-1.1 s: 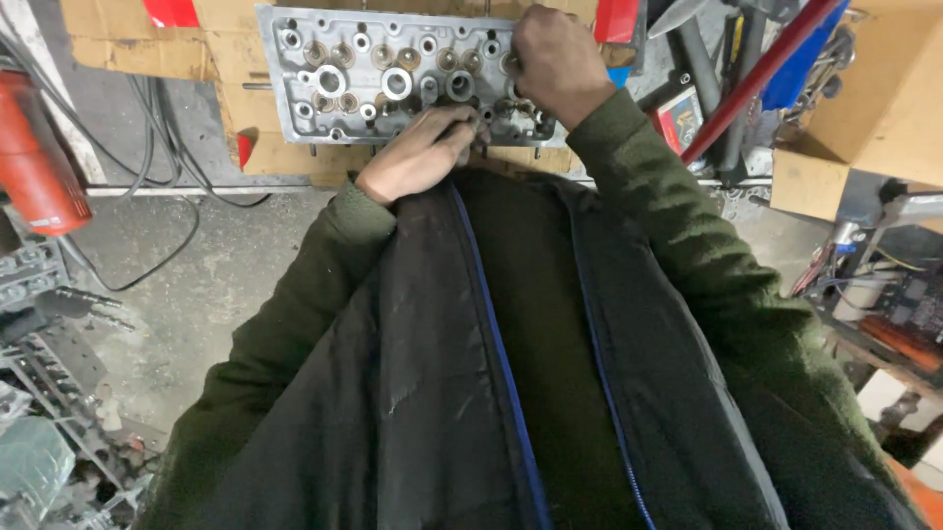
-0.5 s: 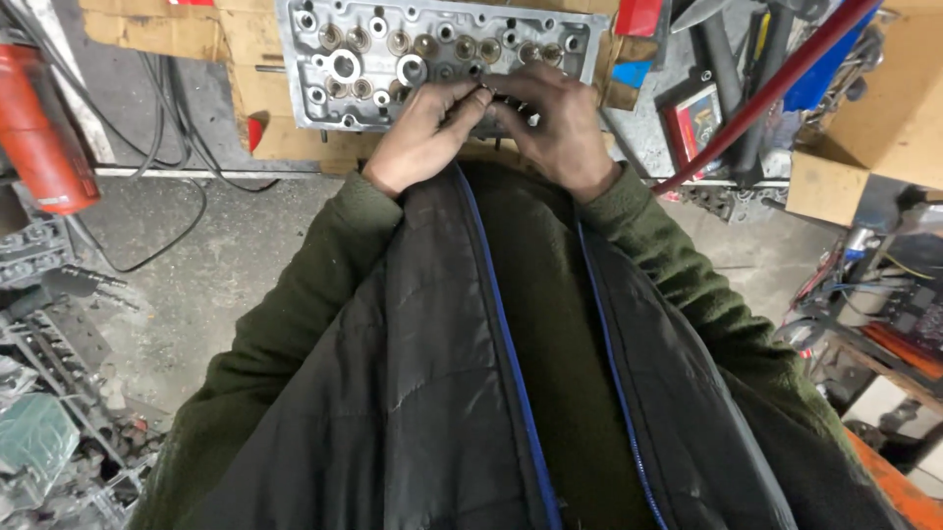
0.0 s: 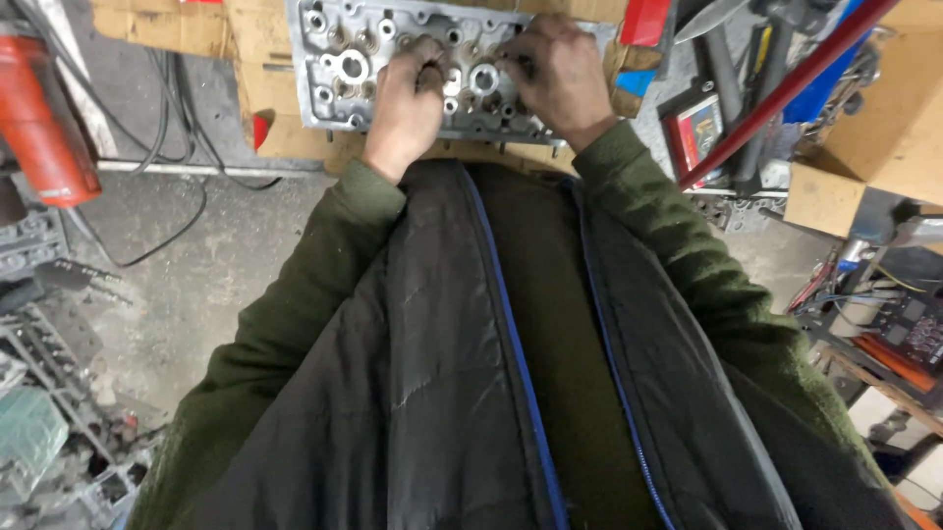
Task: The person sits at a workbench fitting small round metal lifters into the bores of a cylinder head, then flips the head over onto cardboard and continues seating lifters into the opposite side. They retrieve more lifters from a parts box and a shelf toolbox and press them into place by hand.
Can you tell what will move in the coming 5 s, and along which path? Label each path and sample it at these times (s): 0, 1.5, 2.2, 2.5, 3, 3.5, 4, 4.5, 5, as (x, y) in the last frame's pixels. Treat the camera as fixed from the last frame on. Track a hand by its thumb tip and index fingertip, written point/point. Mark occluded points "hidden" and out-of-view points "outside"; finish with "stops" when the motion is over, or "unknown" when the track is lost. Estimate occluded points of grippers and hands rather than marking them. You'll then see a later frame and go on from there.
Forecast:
handful of small metal lifters: (429, 71) (413, 85) (418, 136) (424, 187) (379, 195) (358, 179) (335, 167) (318, 141) (341, 135)
small round metal lifter: (502, 56) (476, 52) (473, 58) hidden hidden hidden hidden hidden hidden
small round metal lifter: hidden hidden hidden hidden hidden (439, 108) (431, 55) (417, 56) hidden
left hand: (424, 78)/(444, 82) (413, 77)/(428, 111) (422, 122)/(436, 116) (400, 135)/(434, 162) (356, 108)/(403, 144) (346, 157)/(375, 173) (348, 162)/(359, 156) (315, 126)/(339, 128) (340, 132)/(356, 113)
right hand: (505, 66)/(509, 53) (489, 59)/(480, 41) (482, 74)/(475, 56) (472, 58)/(481, 57) (410, 207)/(395, 186) (400, 122)/(403, 89) (436, 56)/(437, 47) (409, 73)/(411, 50) (375, 94)/(375, 73)

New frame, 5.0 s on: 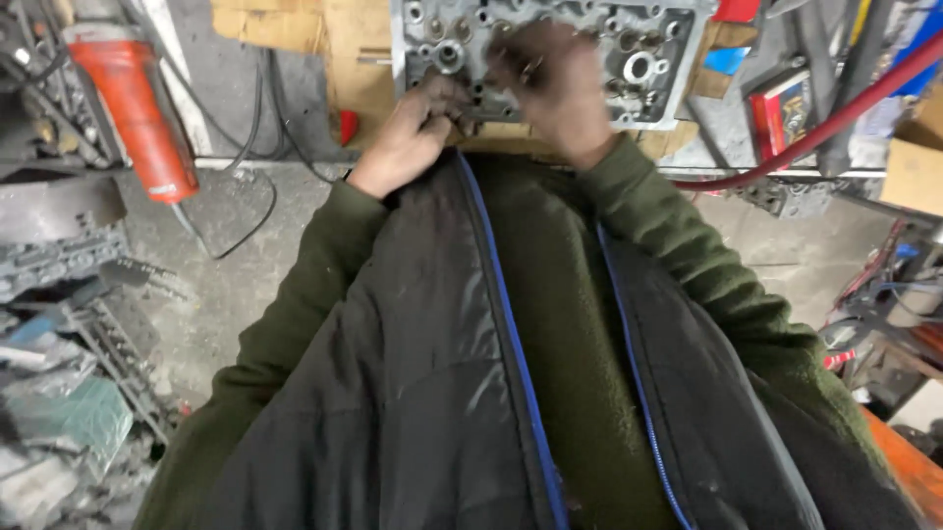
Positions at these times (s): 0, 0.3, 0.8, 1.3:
handful of small metal lifters: (446, 118) (447, 140) (433, 122) (429, 101)
small round metal lifter: (528, 69) (509, 24) (508, 32) (502, 14)
left hand: (447, 115)/(461, 95) (448, 146)/(470, 133) (455, 102)/(457, 133) (455, 96)/(464, 103)
right hand: (489, 75)/(491, 53) (516, 32)/(521, 14) (509, 36)/(511, 22) (494, 38)/(509, 13)

